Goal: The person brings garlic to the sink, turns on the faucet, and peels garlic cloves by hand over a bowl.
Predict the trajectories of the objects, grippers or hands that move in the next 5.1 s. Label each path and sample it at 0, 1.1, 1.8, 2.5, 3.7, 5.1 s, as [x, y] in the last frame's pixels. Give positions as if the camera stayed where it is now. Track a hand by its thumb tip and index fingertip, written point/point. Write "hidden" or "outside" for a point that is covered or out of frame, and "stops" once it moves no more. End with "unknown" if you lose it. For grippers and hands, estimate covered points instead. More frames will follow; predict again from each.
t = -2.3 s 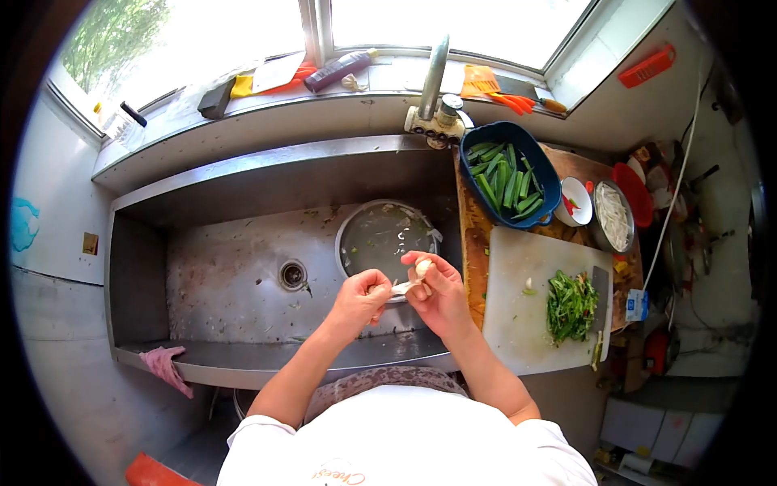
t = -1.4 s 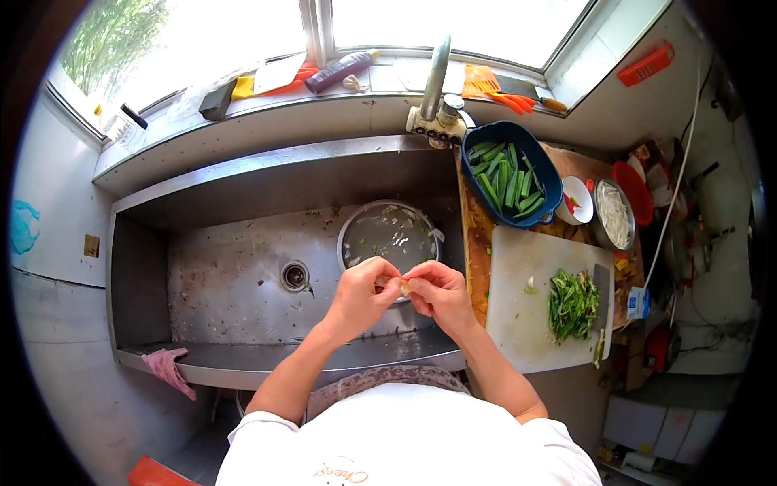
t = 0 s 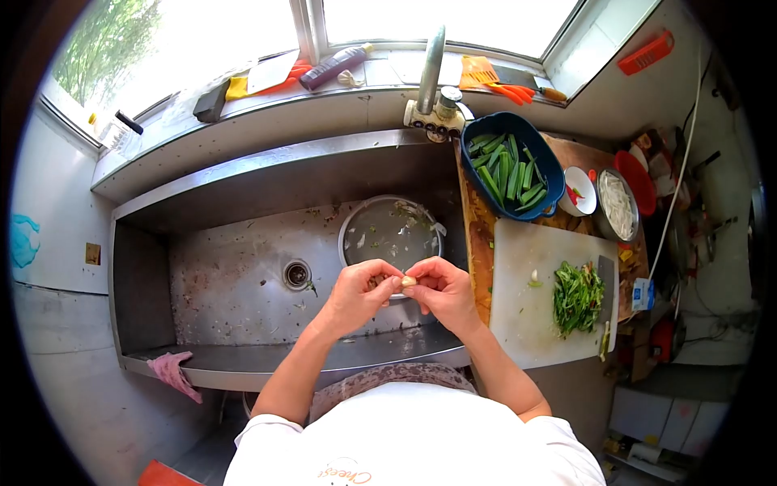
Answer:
garlic cloves: [408, 281] [408, 272] [416, 274] [400, 252] [374, 231] [381, 258]
left hand: [401, 277]/[400, 281] [388, 266]/[387, 268] [397, 279]/[395, 279] [383, 251]/[382, 253] [342, 220]/[342, 227] [374, 252]/[371, 252]
right hand: [407, 287]/[410, 276] [411, 276]/[413, 265] [424, 272]/[422, 268] [407, 255]/[407, 231] [373, 230]/[369, 217] [386, 265]/[378, 246]

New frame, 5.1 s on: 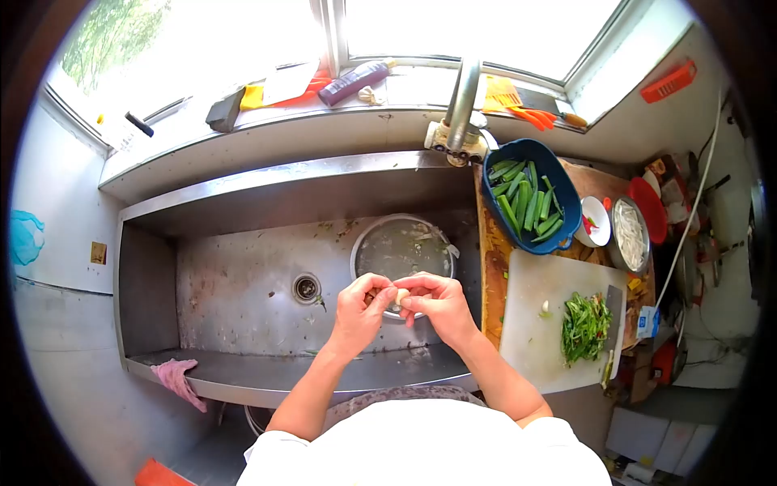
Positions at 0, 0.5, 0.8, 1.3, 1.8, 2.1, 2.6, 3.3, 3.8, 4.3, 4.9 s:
garlic cloves: [401, 295] [434, 314] [430, 312] [418, 315] [414, 310] [417, 308] [416, 312] [421, 310] stops
left hand: [394, 289]/[390, 288] [397, 297]/[395, 300] [407, 301]/[404, 309] [408, 305]/[412, 308] [400, 302]/[402, 302] [396, 300]/[398, 305] [410, 301]/[406, 306] [412, 298]/[405, 309] [415, 304]/[415, 310] stops
right hand: [405, 302]/[398, 283] [442, 320]/[439, 305] [433, 322]/[433, 308] [423, 322]/[425, 314] [420, 318]/[419, 308] [422, 314]/[420, 306] [419, 316]/[415, 309] [425, 309]/[425, 305] [432, 305]/[428, 303] [425, 313]/[423, 302] [427, 315]/[423, 299]

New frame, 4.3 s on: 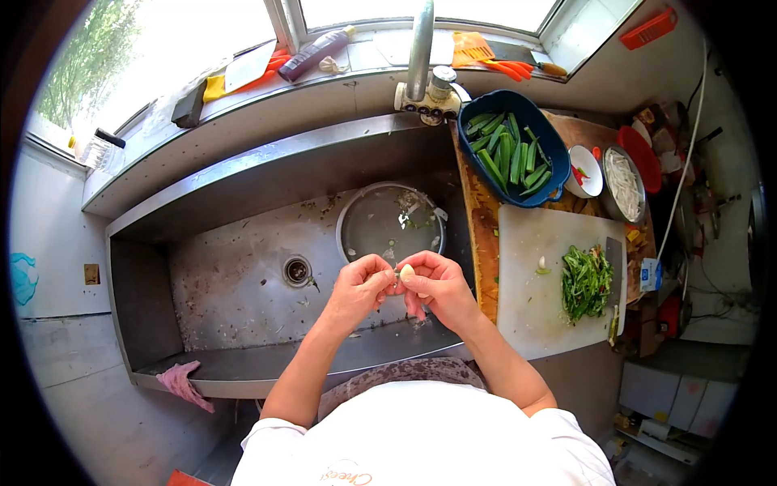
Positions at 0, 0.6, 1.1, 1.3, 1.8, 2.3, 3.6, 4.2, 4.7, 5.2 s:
garlic cloves: [407, 272] [404, 277] [409, 279] [407, 277] [405, 274] [407, 271] [395, 218] [377, 205] [378, 210] [405, 182]
metal faucet lever: [461, 91] [461, 91] [461, 91] [461, 91] [461, 91] [461, 91] [474, 78] stops
left hand: [393, 271]/[393, 277] [394, 266]/[394, 275] [399, 271]/[399, 283] [384, 263]/[392, 275] [394, 264]/[395, 267] [394, 267]/[396, 274] [397, 211]/[407, 211] [379, 182]/[391, 184] [380, 172]/[395, 180] [394, 168]/[403, 164]
right hand: [407, 280]/[404, 269] [409, 282]/[403, 266] [421, 272]/[403, 268] [422, 271]/[398, 260] [418, 270]/[400, 260] [421, 267]/[405, 259] [472, 83]/[470, 84] [406, 178]/[398, 182] [400, 161]/[395, 172] [405, 191]/[407, 176]

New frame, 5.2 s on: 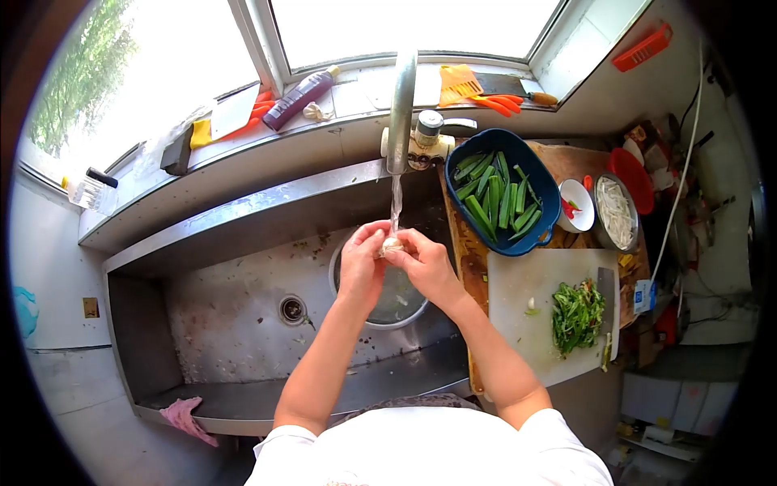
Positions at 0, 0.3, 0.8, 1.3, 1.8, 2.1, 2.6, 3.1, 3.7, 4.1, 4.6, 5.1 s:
garlic cloves: [391, 245] [387, 259] [394, 261] [400, 250] [395, 253] [389, 264] [392, 269] [391, 266] [397, 264] [401, 267] [397, 251] [391, 241]
left hand: [379, 230]/[388, 225] [386, 248]/[385, 258] [386, 247]/[387, 258] [395, 238]/[394, 239] [375, 236]/[385, 251] [363, 240]/[379, 254] [385, 248]/[397, 265] [381, 256]/[386, 272] [392, 260]/[392, 260] [393, 259]/[394, 258] [372, 243]/[376, 253] [390, 244]/[388, 248]
right hand: [391, 256]/[393, 239] [387, 265]/[393, 254] [403, 249]/[396, 251] [404, 229]/[396, 237] [407, 246]/[395, 243] [402, 261]/[395, 255] [397, 258]/[393, 254] [393, 267]/[390, 261] [397, 264]/[400, 256] [403, 264]/[402, 260] [405, 243]/[400, 237] [404, 226]/[398, 219]

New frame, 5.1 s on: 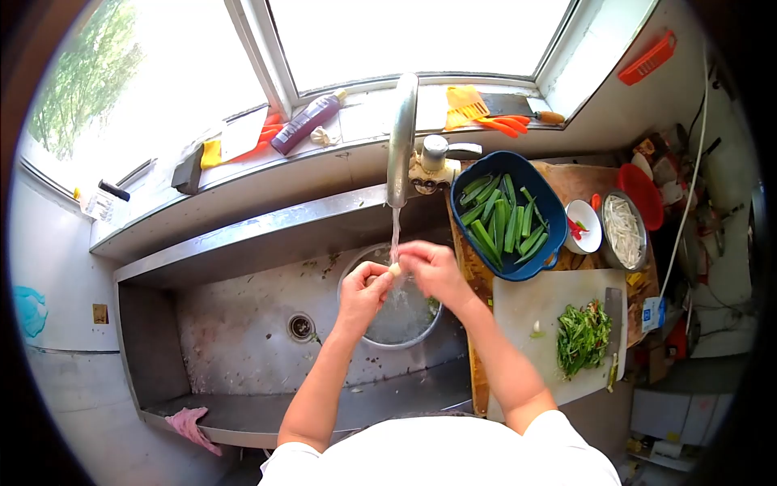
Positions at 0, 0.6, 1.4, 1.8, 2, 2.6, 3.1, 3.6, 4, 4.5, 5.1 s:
garlic cloves: [395, 269] [392, 273] [403, 316] [410, 332] [413, 334] [414, 344] [410, 353] [409, 341] stops
metal faucet lever: [465, 148] [451, 162] stops
left hand: [393, 272]/[392, 275] [386, 277]/[388, 277] [399, 313]/[399, 313] [401, 330]/[400, 331] [409, 333]/[402, 333] [401, 342]/[402, 343] [394, 346]/[392, 346] [384, 334]/[385, 332] [401, 340]/[399, 340] stops
right hand: [407, 254]/[401, 247] [455, 181]/[451, 161] [410, 314]/[414, 312] [418, 327]/[414, 327] [423, 329]/[417, 330] [428, 336]/[420, 340] [420, 359]/[414, 340] [410, 352]/[409, 336] [409, 345]/[409, 334] stops

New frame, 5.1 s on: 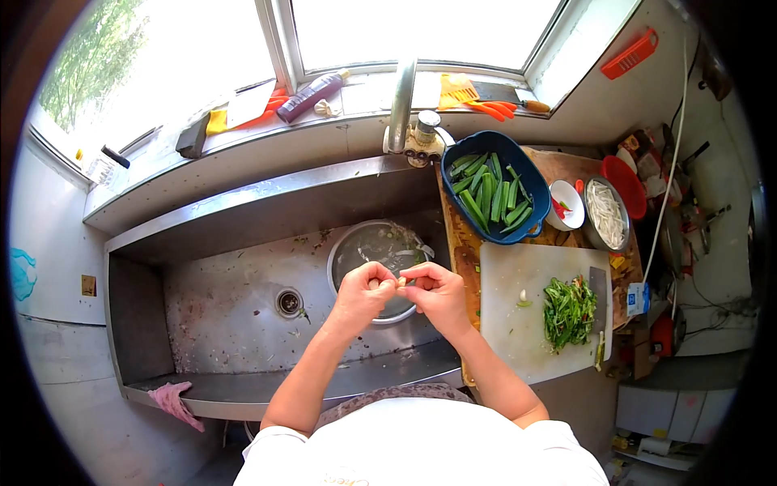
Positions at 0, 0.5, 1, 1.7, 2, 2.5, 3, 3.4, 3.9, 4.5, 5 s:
garlic cloves: [402, 282] [401, 284] [399, 288] [400, 278] [421, 264] [404, 278] [402, 278] [396, 280] [396, 277] stops
right hand: [402, 288]/[404, 279] [408, 287]/[407, 280] [407, 288]/[406, 286] [402, 282]/[401, 279] [427, 264]/[419, 260] [412, 276]/[404, 267] [410, 275]/[402, 272] [397, 274]/[387, 272] [398, 281]/[393, 271] [407, 265]/[407, 263] [405, 266]/[406, 265]

